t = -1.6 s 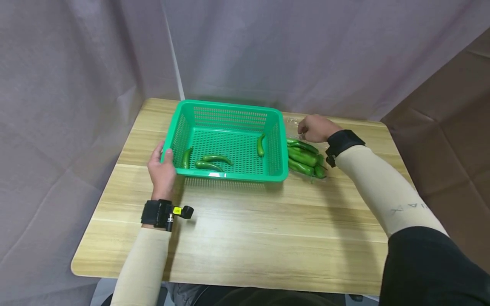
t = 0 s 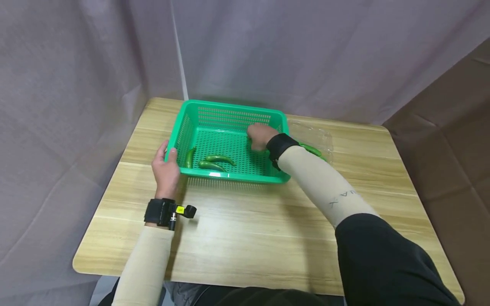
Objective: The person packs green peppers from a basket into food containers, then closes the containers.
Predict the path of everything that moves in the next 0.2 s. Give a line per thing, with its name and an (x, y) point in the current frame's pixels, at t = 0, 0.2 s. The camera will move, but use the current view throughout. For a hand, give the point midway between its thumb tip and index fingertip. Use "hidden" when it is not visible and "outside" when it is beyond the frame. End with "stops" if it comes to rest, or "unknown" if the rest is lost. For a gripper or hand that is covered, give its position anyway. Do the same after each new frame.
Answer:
right hand: (264, 142) (271, 133)

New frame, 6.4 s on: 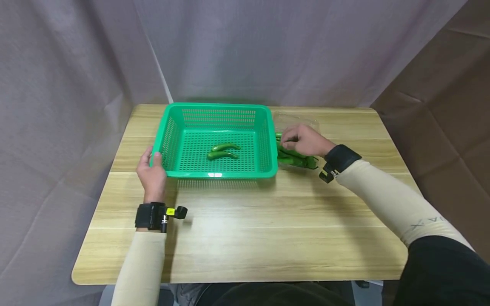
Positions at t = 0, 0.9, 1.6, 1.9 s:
right hand: (291, 147) (291, 153) (287, 139) (252, 130)

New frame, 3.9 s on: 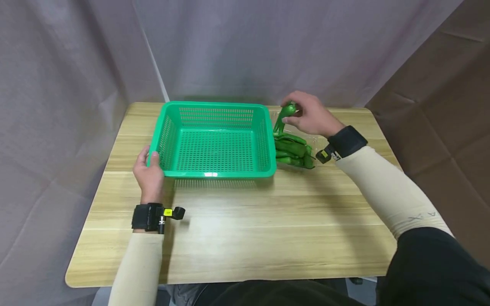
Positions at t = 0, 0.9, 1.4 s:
right hand: (290, 116) (293, 152) (293, 151)

